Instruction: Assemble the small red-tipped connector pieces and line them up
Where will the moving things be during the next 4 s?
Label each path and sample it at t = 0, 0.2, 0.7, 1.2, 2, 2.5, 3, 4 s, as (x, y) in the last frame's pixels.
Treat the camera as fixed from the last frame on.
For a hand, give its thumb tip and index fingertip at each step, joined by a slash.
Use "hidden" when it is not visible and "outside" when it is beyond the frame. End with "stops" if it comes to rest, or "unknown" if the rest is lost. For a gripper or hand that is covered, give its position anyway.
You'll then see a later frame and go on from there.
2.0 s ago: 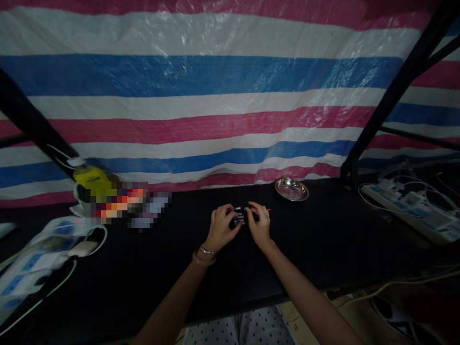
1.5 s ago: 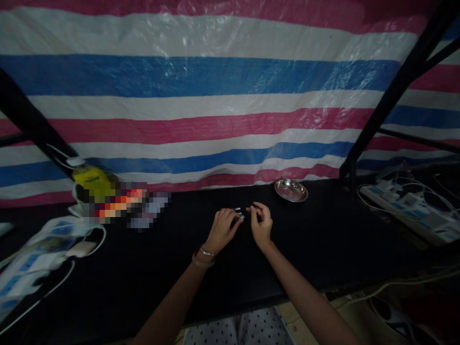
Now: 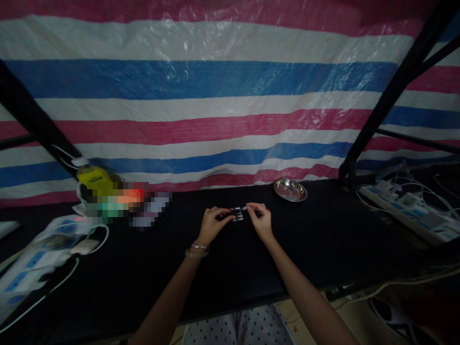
left hand: (235, 217)/(231, 213) (231, 218)/(228, 213) (222, 222)/(224, 217) (221, 228)/(221, 224) (223, 229)/(221, 226) (222, 210)/(215, 211) (249, 226)/(252, 221) (246, 217)/(252, 214)
right hand: (248, 207)/(247, 205) (242, 212)/(243, 209) (239, 218)/(240, 215) (241, 223)/(242, 219) (242, 225)/(244, 220) (264, 211)/(264, 206) (260, 220)/(257, 218) (264, 215)/(263, 212)

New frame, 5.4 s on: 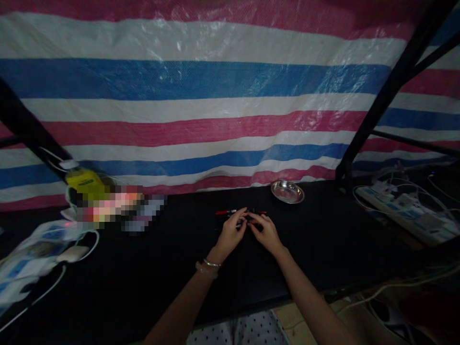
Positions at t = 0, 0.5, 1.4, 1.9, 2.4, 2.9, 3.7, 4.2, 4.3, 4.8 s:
black pen with silver tip: (227, 218) (227, 218) (227, 218) (236, 214) (241, 216) (242, 215) (228, 217) stops
left hand: (245, 222)/(247, 209) (249, 228)/(250, 205) (237, 221)/(224, 205) (232, 221)/(232, 205) (241, 219)/(246, 212) (245, 219)/(248, 211) (222, 210)/(221, 210) (217, 216)/(219, 211) stops
right hand: (250, 225)/(246, 214) (251, 222)/(250, 206) (247, 218)/(248, 210) (247, 215)/(249, 208) (255, 214)/(257, 206) (251, 215)/(249, 209) (239, 219)/(239, 217) (239, 221)/(238, 218) (240, 221)/(238, 218) (247, 217)/(245, 214)

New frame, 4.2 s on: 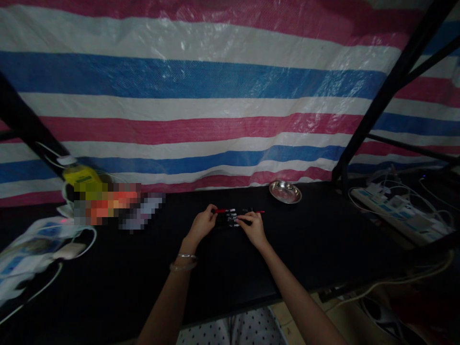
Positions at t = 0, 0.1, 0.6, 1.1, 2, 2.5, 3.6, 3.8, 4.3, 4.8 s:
black pen with silver tip: (229, 225) (229, 225) (229, 225) (229, 225) (229, 225) (237, 224) (237, 219) (237, 219) (239, 222) (241, 221)
left hand: (216, 215)/(218, 210) (215, 215)/(218, 210) (215, 216)/(217, 209) (214, 217)/(217, 212) (236, 221)/(239, 215) (240, 225)/(243, 216) (239, 218)/(240, 217) (239, 218)/(240, 217) (242, 222)/(244, 223) (243, 222)/(244, 224)
right hand: (238, 220)/(237, 217) (238, 220)/(236, 217) (245, 217)/(243, 213) (251, 216)/(252, 208) (249, 218)/(248, 213) (246, 219)/(244, 212) (253, 219)/(254, 218) (254, 219)/(253, 221) (256, 211)/(254, 213) (251, 211)/(253, 215)

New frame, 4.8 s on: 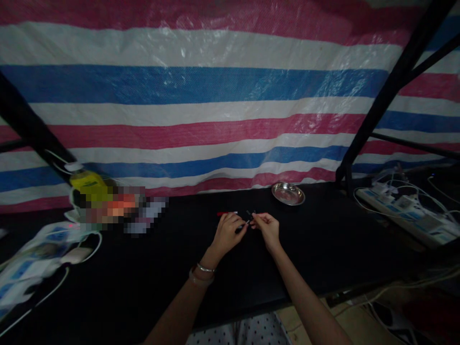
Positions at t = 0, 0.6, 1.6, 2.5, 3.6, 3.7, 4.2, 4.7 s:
black pen with silver tip: (230, 218) (230, 218) (230, 218) (227, 214) (206, 223) (203, 217) (234, 215) (233, 214)
black pen with silver tip: (244, 224) (245, 225) (232, 229) stops
small black pen cap: (250, 216) (249, 215) (248, 216) (233, 213) hidden hidden hidden hidden
left hand: (246, 225)/(248, 226) (247, 226)/(248, 228) (214, 208)/(216, 214) (227, 217)/(227, 214) (210, 224)/(207, 224) (209, 216)/(206, 217) (236, 216)/(236, 213) (235, 217)/(236, 213)
right hand: (254, 214)/(256, 217) (252, 214)/(254, 219) (247, 215)/(252, 216) (232, 213)/(236, 214) (240, 209)/(244, 210) (240, 209)/(244, 209) (246, 210)/(248, 206) (240, 213)/(240, 206)

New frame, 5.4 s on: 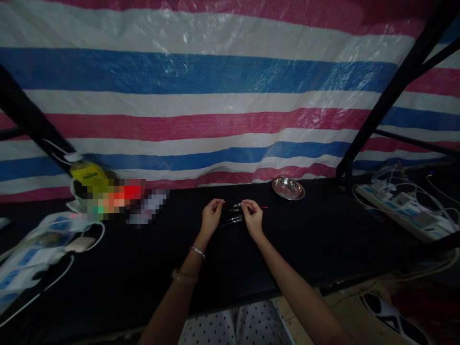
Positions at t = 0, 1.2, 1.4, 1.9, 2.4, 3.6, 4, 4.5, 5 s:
left hand: (223, 202)/(225, 204) (237, 220)/(233, 210) (237, 225)/(235, 213) (237, 222)/(235, 212) (234, 212)/(237, 205) (231, 207)/(231, 206) stops
right hand: (243, 203)/(242, 202) (253, 206)/(250, 205) (261, 205)/(263, 202) (250, 207)/(252, 205) (237, 209)/(236, 207) (258, 209)/(259, 206) (254, 208)/(254, 209) (237, 210)/(236, 209) (237, 210)/(236, 208)

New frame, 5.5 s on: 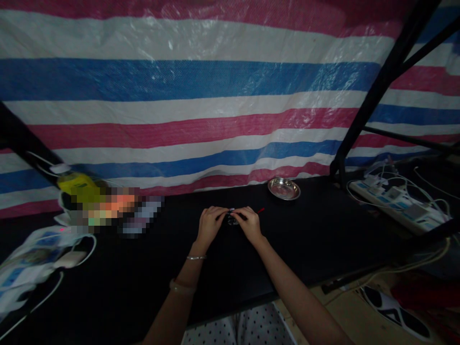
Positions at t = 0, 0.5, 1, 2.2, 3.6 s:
black pen with silver tip: (230, 214) (230, 214) (230, 214) (225, 206) (231, 210)
left hand: (226, 213)/(230, 211) (228, 215)/(233, 211) (211, 212)/(211, 201) (216, 208)/(219, 203) (233, 215)/(232, 210)
right hand: (232, 214)/(231, 213) (231, 215)/(230, 212) (242, 208)/(241, 208) (240, 210)/(236, 207) (242, 208)/(240, 203)

